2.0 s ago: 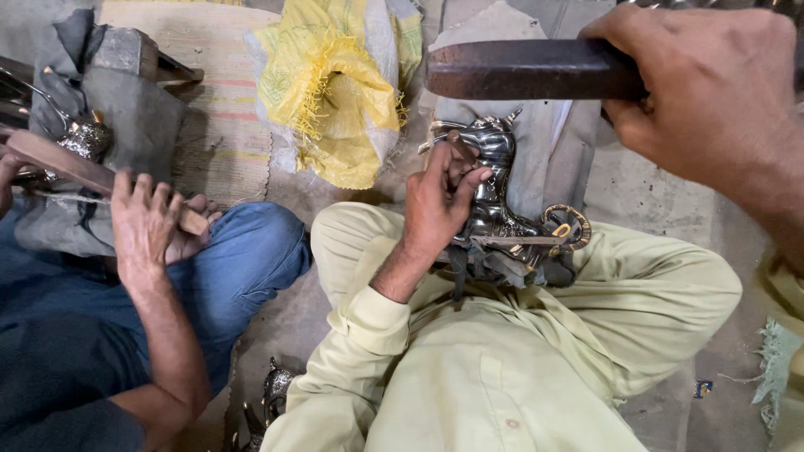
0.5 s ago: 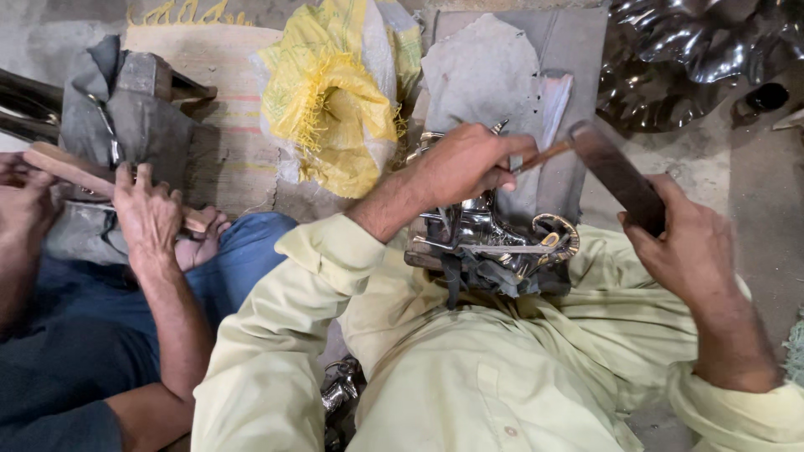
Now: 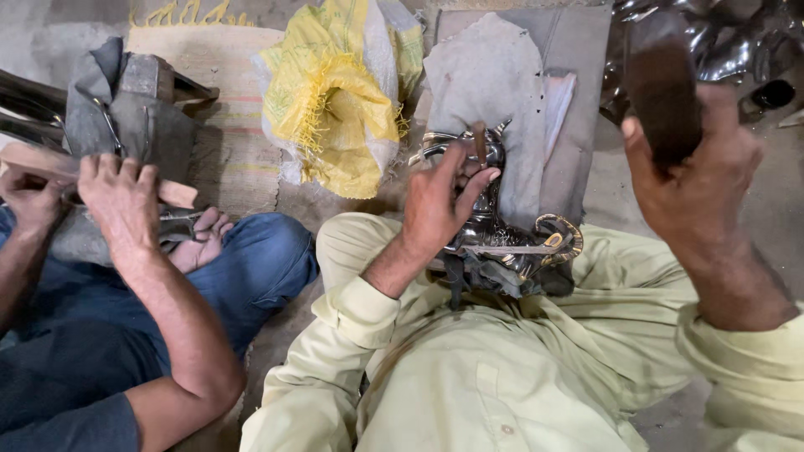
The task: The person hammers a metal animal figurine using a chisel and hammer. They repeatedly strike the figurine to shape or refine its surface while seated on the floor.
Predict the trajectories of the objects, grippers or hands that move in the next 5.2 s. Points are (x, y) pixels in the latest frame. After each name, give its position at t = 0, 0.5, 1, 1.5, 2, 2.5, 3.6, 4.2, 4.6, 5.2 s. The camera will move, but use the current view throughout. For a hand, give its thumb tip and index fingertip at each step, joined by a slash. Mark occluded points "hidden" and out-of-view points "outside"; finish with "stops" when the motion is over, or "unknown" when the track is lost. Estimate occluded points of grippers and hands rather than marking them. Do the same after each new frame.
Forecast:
dark wooden mallet bar: (666, 113) (651, 126) (665, 174) (700, 189) (601, 253) (581, 294) (616, 239) (653, 151) (633, 151) (636, 188)
small brown-handled chisel: (480, 148) (511, 148) (542, 160) (548, 159) (496, 129) (504, 132) (531, 140) (528, 142) (520, 139) (545, 163)
left hand: (493, 175)/(476, 156) (509, 177)/(505, 142) (521, 185)/(534, 158) (524, 183)/(540, 155) (510, 160)/(508, 136) (515, 167)/(513, 145) (513, 174)/(526, 139) (511, 172)/(518, 144) (508, 172)/(509, 142) (515, 185)/(536, 160)
right hand: (622, 136)/(650, 107) (660, 141)/(655, 95) (646, 189)/(674, 158) (649, 212)/(674, 201) (575, 238)/(574, 232) (558, 245)/(556, 219) (591, 239)/(594, 216) (636, 171)/(658, 127) (633, 174)/(646, 140) (624, 206)/(647, 177)

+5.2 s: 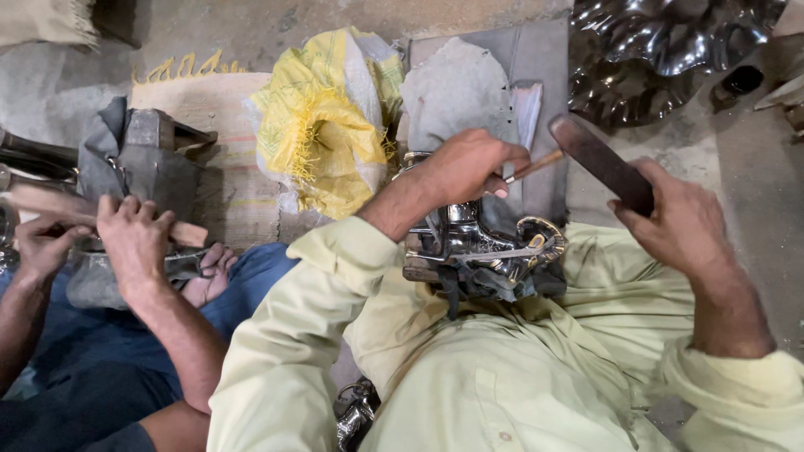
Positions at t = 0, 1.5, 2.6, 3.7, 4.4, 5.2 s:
dark wooden mallet bar: (624, 183) (631, 153) (642, 204) (640, 151) (634, 233) (629, 196)
small brown-handled chisel: (530, 168) (508, 151) (518, 162) (504, 161) (540, 195) (520, 173)
left hand: (505, 193)/(522, 167) (498, 183)/(498, 152) (501, 194)/(511, 161) (498, 188)/(498, 158) (505, 213)/(523, 196) (500, 197)/(509, 168)
right hand: (615, 203)/(634, 172) (618, 175)/(637, 138) (608, 221)/(629, 203) (613, 174)/(641, 152) (597, 253)/(619, 238) (622, 206)/(646, 184)

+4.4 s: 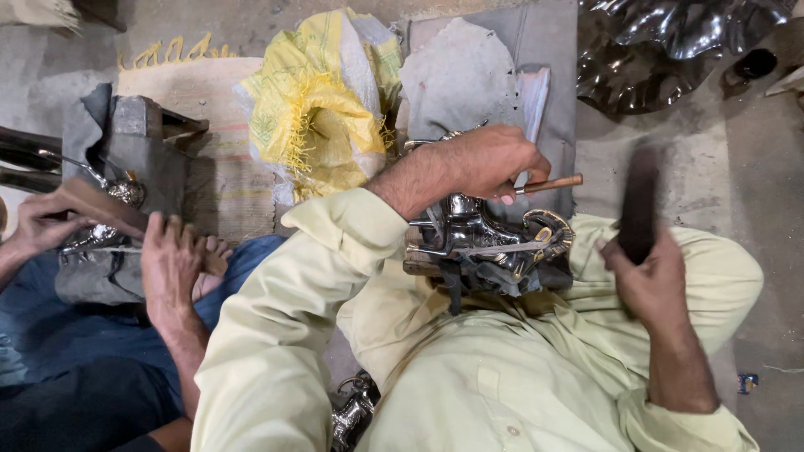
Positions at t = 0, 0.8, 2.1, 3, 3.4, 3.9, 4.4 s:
dark wooden mallet bar: (638, 223) (635, 186) (626, 143) (647, 199) (624, 214) (635, 186) (637, 126)
small brown-handled chisel: (543, 186) (523, 163) (474, 121) (532, 167) (534, 169) (523, 167) (491, 155)
left hand: (507, 204)/(525, 186) (503, 188)/(512, 158) (485, 159)/(475, 133) (503, 194)/(523, 169) (503, 196)/(526, 166) (498, 190)/(508, 163) (492, 181)/(481, 154)
right hand: (600, 244)/(622, 229) (627, 196)/(652, 173) (605, 177)/(621, 138) (615, 218)/(639, 191) (609, 230)/(632, 207) (631, 198)/(655, 175) (642, 144)/(644, 104)

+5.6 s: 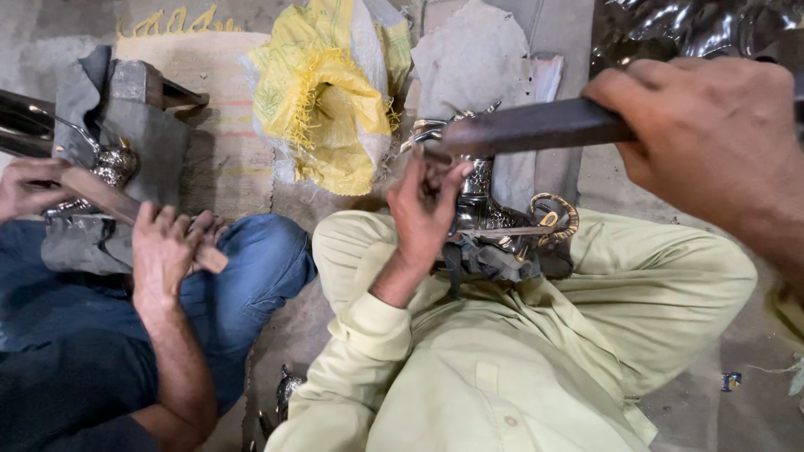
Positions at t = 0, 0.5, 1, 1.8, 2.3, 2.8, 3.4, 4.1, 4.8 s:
dark wooden mallet bar: (609, 119) (640, 136) (608, 69) (578, 75) (604, 106) (691, 116) (625, 88) (585, 92) (646, 138)
small brown-handled chisel: (436, 163) (501, 154) (469, 155) (432, 170) (467, 169) (513, 150) (476, 154) (453, 168) (507, 150)
left hand: (467, 166)/(452, 157) (494, 176)/(490, 152) (482, 171)/(467, 155) (471, 172)/(454, 162) (478, 169)/(469, 159) (498, 179)/(503, 149) (487, 172)/(478, 150) (483, 169)/(463, 168) (496, 173)/(498, 146)
right hand: (618, 128)/(608, 105) (648, 142)/(655, 105) (608, 98)/(610, 57) (581, 85)/(571, 54) (627, 118)/(602, 78) (643, 144)/(672, 113) (629, 115)/(621, 77) (595, 93)/(578, 61) (639, 160)/(648, 122)

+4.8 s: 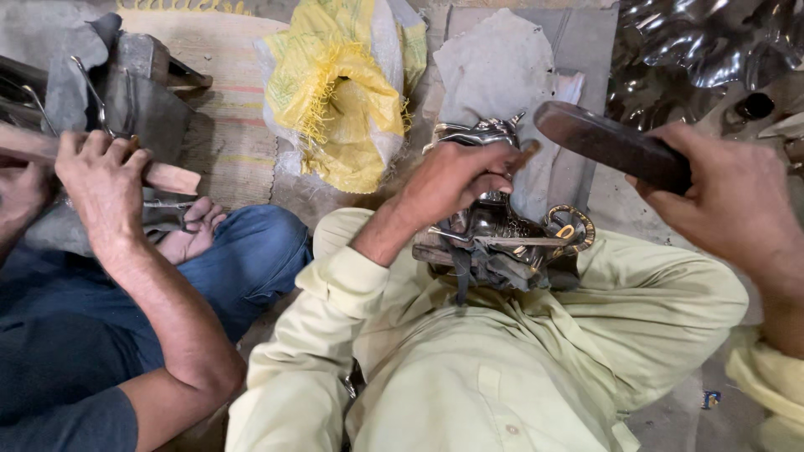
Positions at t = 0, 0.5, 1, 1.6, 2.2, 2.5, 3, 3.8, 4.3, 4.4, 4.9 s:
dark wooden mallet bar: (653, 161) (652, 166) (630, 99) (614, 97) (667, 131) (674, 133) (616, 83) (669, 154) (670, 155) (654, 152) (606, 114)
small brown-handled chisel: (519, 161) (517, 164) (480, 154) (456, 162) (517, 160) (514, 165) (470, 153) (511, 156) (519, 165) (507, 153) (455, 154)
left hand: (505, 182)/(511, 156) (497, 183)/(508, 160) (489, 177)/(477, 163) (492, 174)/(471, 165) (497, 183)/(509, 155) (485, 189)/(504, 159) (489, 174)/(470, 164) (504, 182)/(512, 153) (498, 187)/(505, 168) (492, 175)/(491, 155) (488, 174)/(465, 168)
right hand: (645, 181)/(656, 145) (668, 178)/(672, 142) (635, 122)/(625, 77) (622, 109)/(600, 78) (666, 146)/(674, 114) (673, 152)/(672, 116) (615, 101)/(609, 67) (674, 168)/(673, 133) (666, 170)/(678, 135) (664, 174)/(665, 136) (597, 122)/(602, 90)

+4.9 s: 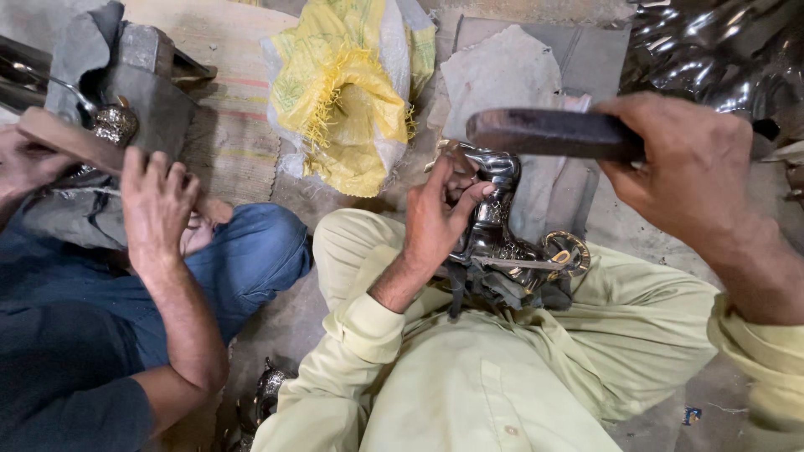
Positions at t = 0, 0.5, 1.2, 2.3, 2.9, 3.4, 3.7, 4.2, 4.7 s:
dark wooden mallet bar: (609, 137) (612, 94) (666, 132) (637, 169) (640, 101) (700, 162) (655, 218) (653, 225) (646, 231)
small brown-handled chisel: (457, 163) (468, 163) (519, 165) (469, 155) (495, 159) (537, 176) (543, 190) (538, 191) (514, 160)
left hand: (489, 185)/(466, 177) (491, 186)/(468, 177) (513, 198)/(512, 168) (491, 181)/(475, 164) (501, 189)/(489, 161) (516, 203)/(529, 174) (514, 211)/(533, 187) (510, 210)/(531, 190) (506, 187)/(512, 161)
right hand: (600, 144)/(607, 113) (614, 113)/(591, 86) (673, 158)/(673, 124) (636, 189)/(644, 156) (644, 124)/(635, 79) (666, 203)/(685, 166) (653, 228)/(673, 202) (651, 233)/(674, 218) (631, 243)/(636, 211)

